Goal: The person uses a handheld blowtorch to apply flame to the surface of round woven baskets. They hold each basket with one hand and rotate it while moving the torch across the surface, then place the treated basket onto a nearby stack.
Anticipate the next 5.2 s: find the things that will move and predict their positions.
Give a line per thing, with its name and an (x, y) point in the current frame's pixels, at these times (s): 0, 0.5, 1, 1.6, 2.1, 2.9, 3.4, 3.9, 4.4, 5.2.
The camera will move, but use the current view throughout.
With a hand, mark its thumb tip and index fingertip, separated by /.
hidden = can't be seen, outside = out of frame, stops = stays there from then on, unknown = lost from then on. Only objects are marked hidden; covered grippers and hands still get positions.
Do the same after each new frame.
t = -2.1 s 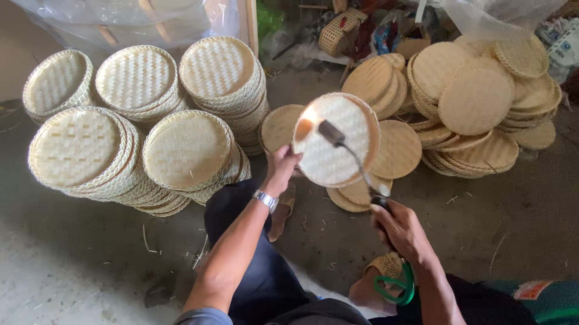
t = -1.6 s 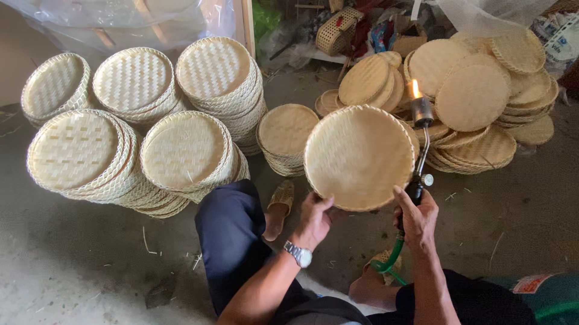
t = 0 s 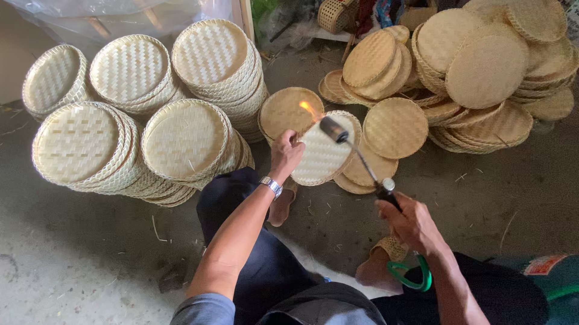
gas blowtorch with green hose: (373, 174) (402, 175) (363, 183) (386, 182) (402, 174) (408, 166) (391, 168) (432, 203) (402, 196) (381, 176)
round woven bamboo tray: (324, 149) (324, 143) (328, 119) (314, 106) (317, 116) (318, 131) (325, 141) (317, 130) (307, 126) (315, 149)
left hand: (301, 143)/(297, 137) (293, 143)/(292, 138) (293, 137)/(293, 136) (277, 131)/(277, 128) (277, 131)/(278, 125) (281, 134)/(283, 133) (293, 132)/(292, 120) (306, 103)/(319, 89) (311, 112)/(316, 97) (294, 137)/(298, 133)
right hand: (386, 203)/(386, 214) (402, 200)/(405, 218) (376, 208)/(380, 220) (397, 208)/(400, 224) (411, 197)/(414, 217) (413, 192)/(413, 210) (401, 197)/(403, 213) (443, 230)/(434, 241) (417, 224)/(413, 241) (394, 198)/(391, 216)

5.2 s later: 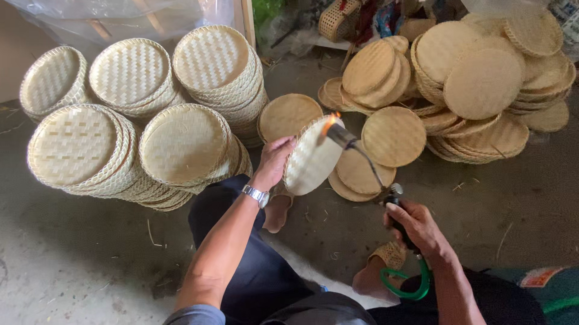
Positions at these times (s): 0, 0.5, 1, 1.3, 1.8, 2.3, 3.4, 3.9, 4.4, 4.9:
gas blowtorch with green hose: (379, 181) (370, 186) (367, 202) (377, 197) (405, 187) (404, 192) (397, 200) (401, 178) (438, 147) (432, 142)
round woven bamboo tray: (314, 154) (319, 146) (308, 117) (307, 115) (308, 116) (312, 130) (321, 129) (326, 121) (318, 93) (297, 114)
left hand: (293, 143)/(296, 138) (297, 146)/(300, 141) (274, 129)/(279, 121) (266, 128)/(268, 121) (258, 123)/(263, 114) (264, 126)/(270, 120) (286, 128)/(289, 122) (302, 121)/(307, 115) (315, 117)/(315, 111) (303, 143)/(308, 135)
right hand: (392, 204)/(389, 222) (385, 209)/(384, 225) (383, 227)/(386, 244) (389, 223)/(390, 239) (416, 216)/(412, 233) (416, 214)/(411, 232) (408, 223)/(409, 243) (415, 201)/(414, 218) (444, 170)/(437, 178) (438, 164)/(434, 178)

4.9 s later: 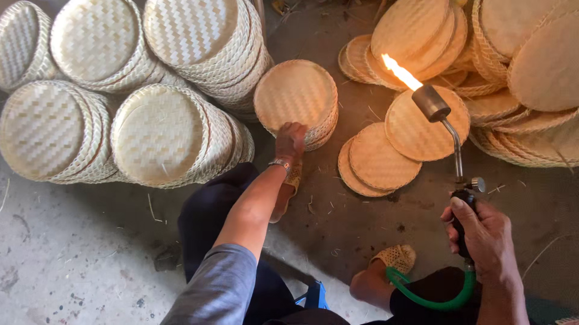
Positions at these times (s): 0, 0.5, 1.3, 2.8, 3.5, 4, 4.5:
gas blowtorch with green hose: (459, 167) (476, 157) (505, 172) (527, 179) hidden hidden (555, 218)
short stack of woven trays: (404, 141) (404, 141) (406, 147) (405, 186) stops
bunch of nested woven trays: (416, 36) (416, 36) (416, 36) (416, 36) (416, 36) (409, 8) (384, 13)
left hand: (300, 134)/(307, 123) (360, 175)/(349, 159) (367, 173)/(353, 166) (371, 193)/(349, 176) (437, 83)/(439, 33) (397, 42)/(397, 5) (365, 34)/outside
right hand: (458, 201)/(448, 216) (470, 192)/(460, 195) (496, 206)/(490, 200) (510, 217)/(501, 215) unknown

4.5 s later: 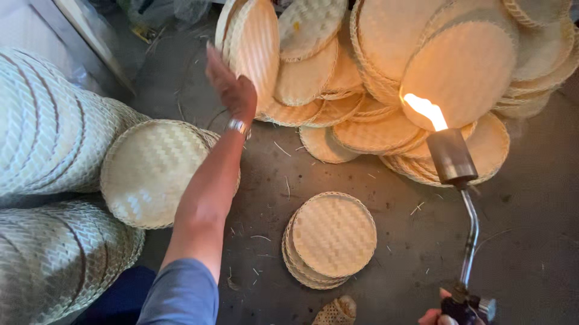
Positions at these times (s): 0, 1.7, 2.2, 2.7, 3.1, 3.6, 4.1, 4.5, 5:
gas blowtorch with green hose: (470, 255) hidden hidden hidden (475, 258) (473, 257) (470, 259) (464, 313) (426, 320)
bunch of nested woven trays: (251, 54) (313, 270) stops
round woven bamboo tray: (310, 29) (298, 17) (271, 28) (313, 181) (342, 242) stops
round woven bamboo tray: hidden hidden (257, 22) (271, 19) stops
long thin bamboo strip: hidden hidden hidden hidden hidden hidden (296, 223) outside outside
left hand: (238, 79)/(209, 42) (303, 77)/(298, 28) (259, 60)/(252, 35) (284, 208)/(280, 190) (334, 202)/(338, 184) (346, 139)/(347, 140) (283, 265)/(284, 264) outside outside

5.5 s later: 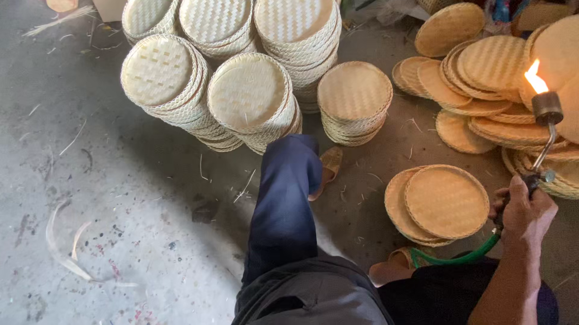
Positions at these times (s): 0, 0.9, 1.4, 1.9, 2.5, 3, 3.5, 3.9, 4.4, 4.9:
gas blowtorch with green hose: (540, 158) (557, 162) (563, 148) (569, 151) (492, 173) (415, 174) (436, 169) (452, 169) (465, 164) (473, 160)
round woven bamboo tray: (446, 201) (446, 201) (446, 201) (430, 191) (397, 77) (374, 56) (376, 67) (381, 75) (382, 88) (381, 99)
left hand: (192, 247)/(186, 252) (406, 198)/(404, 190) (407, 198)/(399, 198) (398, 194)/(398, 194) (358, 102)/(360, 100) (342, 95)/(341, 98) (341, 98)/(343, 98) (342, 100)/(343, 104) (342, 103)/(337, 108) (341, 106)/(336, 109)
right hand: (518, 182)/(504, 196) (528, 188)/(515, 199) (538, 171)/(525, 185) (540, 175)/(527, 188) (475, 203)/(465, 217) (411, 204)/(410, 220) (432, 195)/(431, 214) (448, 193)/(446, 215) (461, 189)/(456, 213) (467, 186)/(458, 208)

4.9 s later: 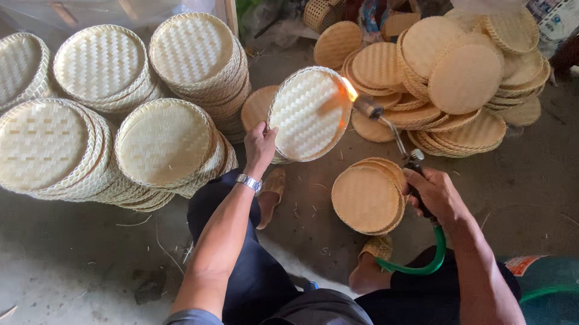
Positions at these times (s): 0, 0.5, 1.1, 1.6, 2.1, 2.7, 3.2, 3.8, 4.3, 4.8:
gas blowtorch with green hose: (402, 148) (397, 149) (388, 168) (377, 140) (376, 141) (356, 159) (409, 142) (414, 147) (403, 161) (357, 166)
round woven bamboo tray: (309, 114) (312, 123) (314, 124) (315, 129) (313, 129) (314, 116) (339, 124) (353, 185) (328, 162) (318, 147)
left hand: (275, 128)/(271, 132) (279, 130)/(272, 135) (282, 130)/(275, 136) (284, 131)/(278, 135) (285, 131)/(278, 135) (285, 130)/(281, 134) (312, 163)/(316, 156) (319, 145)/(317, 129) (298, 149)/(292, 152) (289, 145)/(287, 143)
right hand: (405, 171)/(405, 192) (404, 170)/(404, 190) (396, 189)/(396, 209) (384, 161)/(385, 181) (377, 166)/(377, 185) (365, 185)/(366, 201) (386, 164)/(388, 169) (402, 187)/(409, 188) (400, 192)/(400, 204) (366, 198)/(369, 209)

